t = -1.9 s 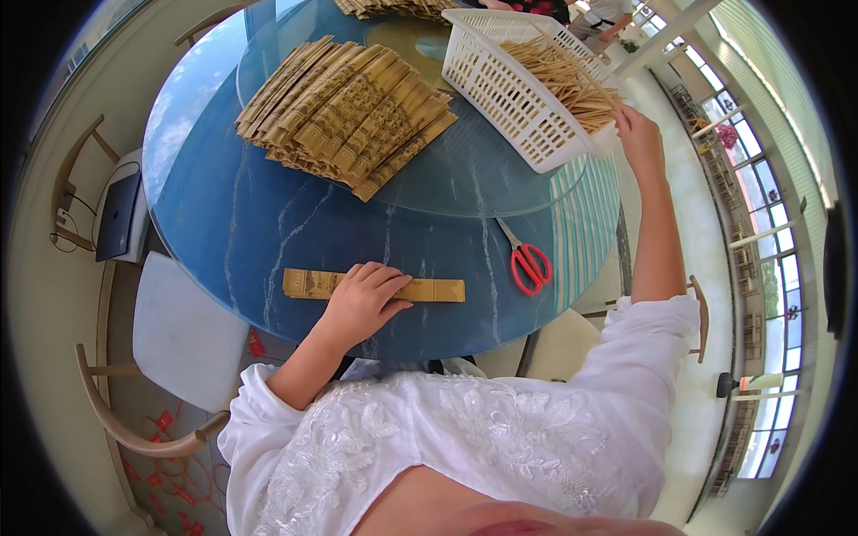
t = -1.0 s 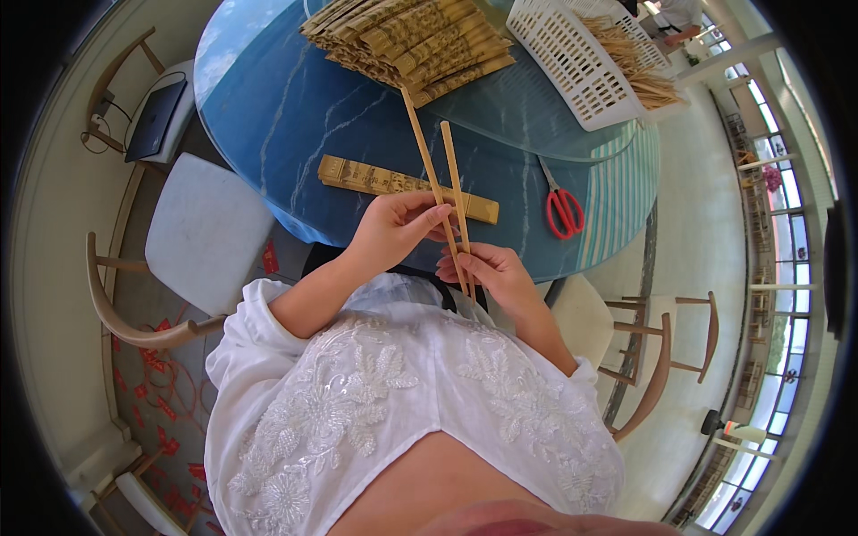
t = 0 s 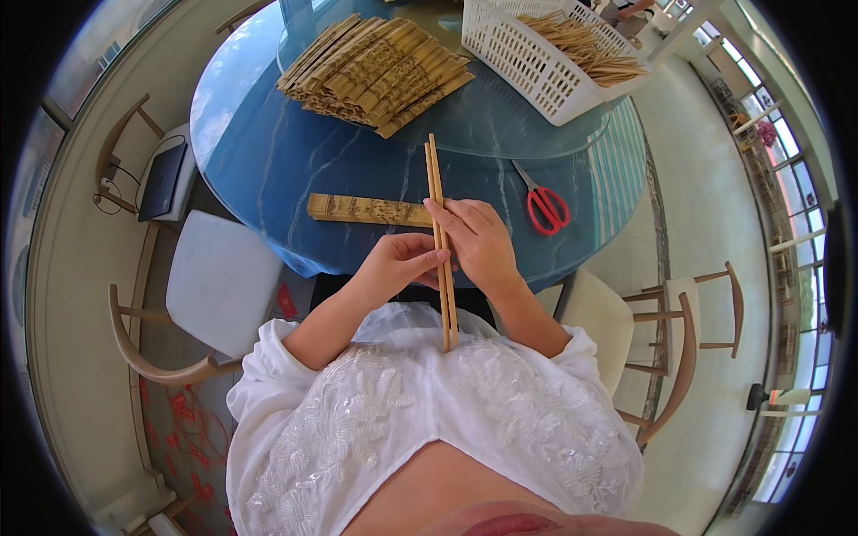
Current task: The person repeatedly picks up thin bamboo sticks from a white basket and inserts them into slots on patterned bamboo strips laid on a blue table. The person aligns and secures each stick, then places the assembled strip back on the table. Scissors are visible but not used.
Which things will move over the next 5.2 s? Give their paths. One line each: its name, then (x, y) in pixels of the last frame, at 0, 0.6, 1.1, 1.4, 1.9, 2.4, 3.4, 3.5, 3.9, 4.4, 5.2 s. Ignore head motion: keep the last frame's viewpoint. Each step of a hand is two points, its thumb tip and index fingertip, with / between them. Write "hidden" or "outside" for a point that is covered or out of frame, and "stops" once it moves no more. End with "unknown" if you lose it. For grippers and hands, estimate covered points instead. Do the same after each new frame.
pair of bamboo chopsticks: (441, 241) (435, 226) (437, 228) (430, 228) (473, 209) (533, 252) (528, 250) (528, 250) (527, 251) (523, 246) (508, 238)
left hand: (444, 249)/(452, 252) (439, 236)/(447, 233) (443, 241)/(447, 237) (441, 242)/(445, 239) (441, 246)/(441, 235) (464, 229)/(468, 219) (462, 231)/(463, 226) (462, 231)/(463, 226) (465, 228)/(463, 224) (461, 232)/(459, 226) (437, 233)/(431, 234)
right hand: (445, 230)/(432, 196) (441, 245)/(439, 208) (449, 259)/(441, 227) (447, 263)/(440, 231) (490, 243)/(492, 214) (547, 270)/(544, 247) (550, 266)/(540, 245) (550, 266)/(540, 246) (550, 267)/(539, 247) (543, 257)/(532, 241) (525, 253)/(518, 234)

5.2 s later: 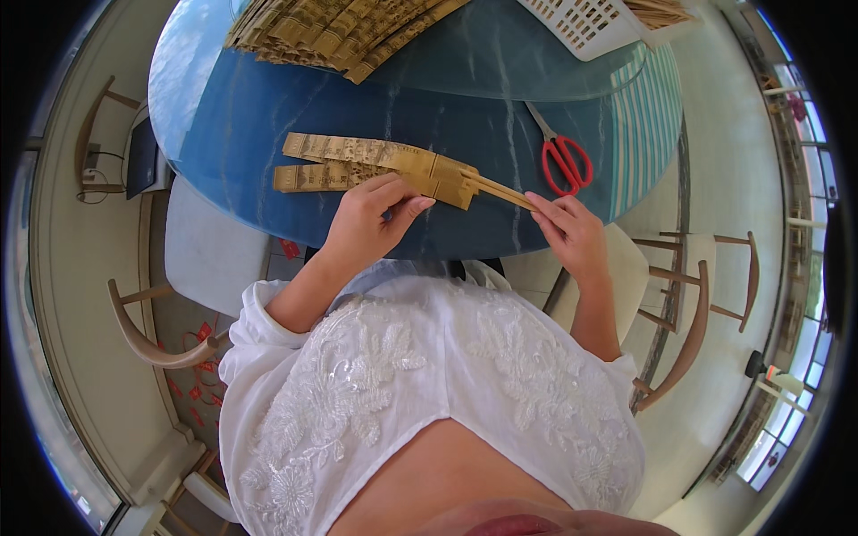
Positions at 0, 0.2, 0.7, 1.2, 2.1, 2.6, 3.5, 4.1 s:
pair of bamboo chopsticks: (515, 197) (497, 202) (473, 208) (456, 203) (465, 249) hidden hidden hidden
patterned tan chopstick sleeve: (385, 155) (373, 165) (365, 172) (329, 143) (363, 153) (382, 164) (386, 163) (393, 205)
left hand: (424, 198)/(417, 198) (403, 188)/(406, 201) (415, 207)/(421, 197) (379, 185)/(385, 182) (411, 220)/(414, 225) (423, 239)/(429, 245) (429, 239)/(429, 244) (316, 194)/(328, 190)
right hand: (534, 216)/(527, 194) (521, 221)/(514, 198) (486, 224)/(480, 195) (501, 238)/(489, 206) (474, 268)/(459, 227) (466, 273)/(454, 228) (461, 265)/(449, 227) (504, 250)/(492, 226)

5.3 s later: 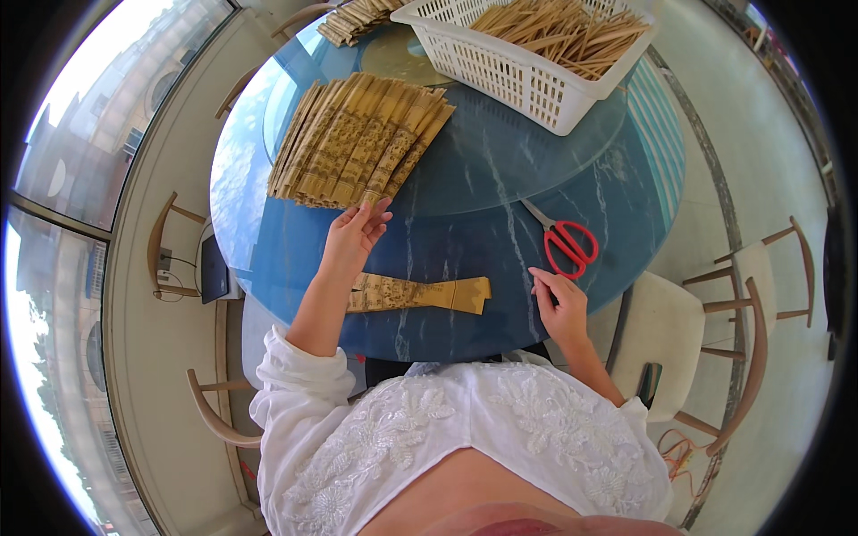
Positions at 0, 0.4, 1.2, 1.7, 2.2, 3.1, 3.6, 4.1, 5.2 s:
patterned tan chopstick sleeve: (408, 293) (408, 293) (409, 294) (412, 296) (435, 286) (424, 290) stops
patterned tan chopstick sleeve: (408, 296) (408, 296) (410, 298) (414, 298) (437, 289) hidden hidden hidden hidden
left hand: (364, 201)/(376, 201) (364, 203)/(379, 205) (381, 318)/(375, 275) (386, 311)/(384, 277) (400, 307)/(400, 281) (419, 314)/(403, 291) (418, 315)/(403, 290) (417, 313)/(402, 291) (412, 300)/(397, 277)
right hand: (538, 281)/(533, 269) (538, 282)/(534, 270) (529, 291)/(526, 273) (467, 308)/(452, 273) (487, 290)/(471, 262) (526, 60)/(540, 73) (528, 63)/(542, 74) (526, 62)/(538, 74) (502, 117)/(473, 102)

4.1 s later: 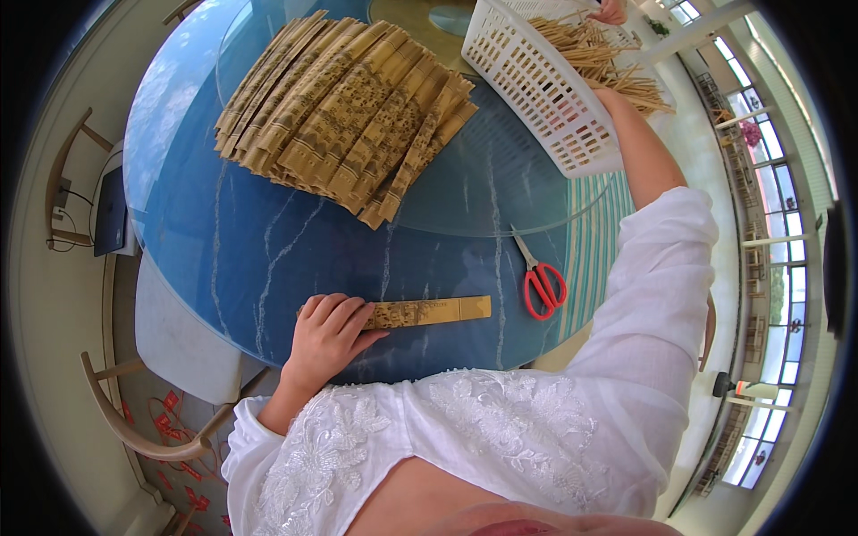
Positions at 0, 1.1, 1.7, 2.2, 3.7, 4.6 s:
pair of bamboo chopsticks: hidden (510, 174) (473, 296) (487, 288) (548, 326) (552, 315)
left hand: (381, 332)/(370, 308) (385, 322)/(375, 296) (417, 367)/(429, 360) (433, 362)/(446, 360) (479, 308)/(481, 300) (480, 307)/(477, 301)
right hand: (552, 89)/(553, 103) (565, 167)/(552, 141) (475, 302)/(455, 291) (511, 314)/(498, 274) (552, 334)/(551, 316) (557, 322)/(552, 305)

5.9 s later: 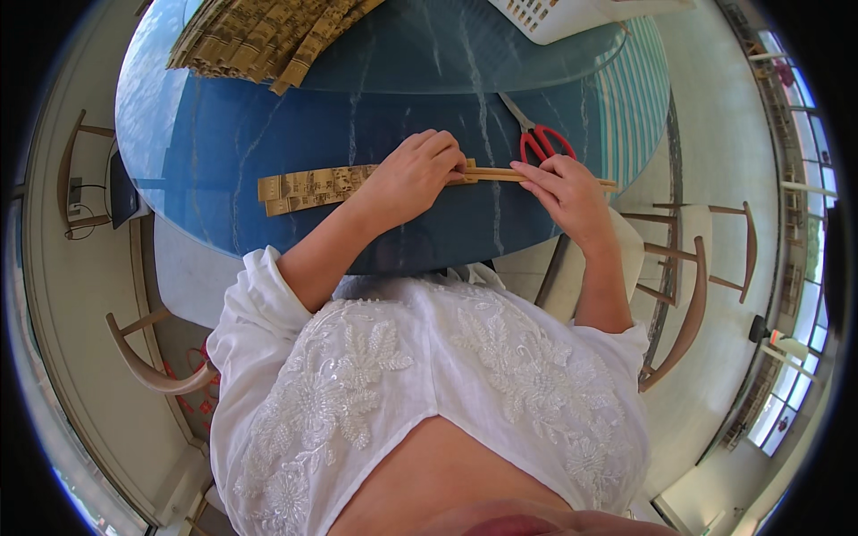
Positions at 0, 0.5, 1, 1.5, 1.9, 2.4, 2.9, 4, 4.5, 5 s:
patterned tan chopstick sleeve: (366, 178) (390, 110) (380, 97) (401, 68) (430, 74) (418, 96) (416, 101) (433, 110) (414, 98) (432, 153)
pair of bamboo chopsticks: (536, 176) (510, 165) (492, 170) (477, 193) (478, 193) (478, 213) (477, 232) hidden hidden hidden
left hand: (459, 177)/(458, 167) (435, 147)/(438, 151) (449, 159)/(444, 160) (425, 136)/(423, 142) (447, 161)/(442, 165) (421, 130)/(423, 139) (415, 126)/(421, 137) (430, 141)/(433, 155) (427, 138)/(427, 139) (325, 136)/(337, 141)
right hand: (527, 184)/(517, 164) (520, 182)/(519, 153) (485, 182)/(487, 142) (491, 229)/(475, 191) (474, 200)/(470, 156) (469, 222)/(464, 174) (477, 251)/(464, 204) (467, 238)/(464, 196) (502, 210)/(495, 183) (557, 180)/(544, 162)

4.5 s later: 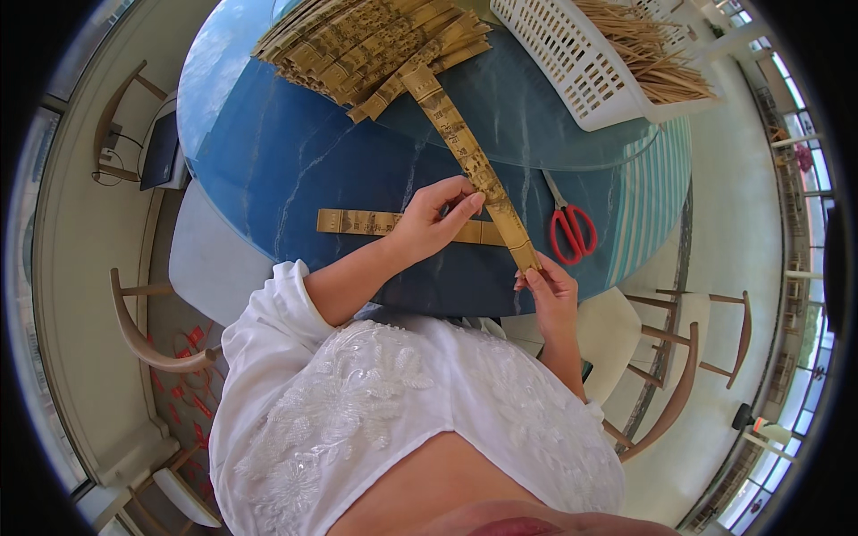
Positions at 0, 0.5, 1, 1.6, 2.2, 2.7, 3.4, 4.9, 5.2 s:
patterned tan chopstick sleeve: (471, 158) (477, 211) (421, 58) (418, 64) stops
single bamboo chopstick: hidden hidden hidden hidden hidden hidden hidden (499, 253) (457, 244)
left hand: (477, 198)/(476, 199) (392, 173)/(399, 180) (340, 100)/(352, 99) (345, 87)/(334, 75) (402, 135)/(403, 122) (418, 165)/(412, 162) (416, 166)/(405, 164) (385, 151)/(395, 155) (392, 157)/(403, 160)
right hand: (525, 274)/(524, 249) (577, 255)/(569, 237) (527, 235)/(528, 216) (516, 240)/(510, 227) (618, 117)/(619, 93) (584, 42)/(583, 36) (593, 49)/(593, 45) (512, 221)/(507, 202) (452, 248)/(438, 226)

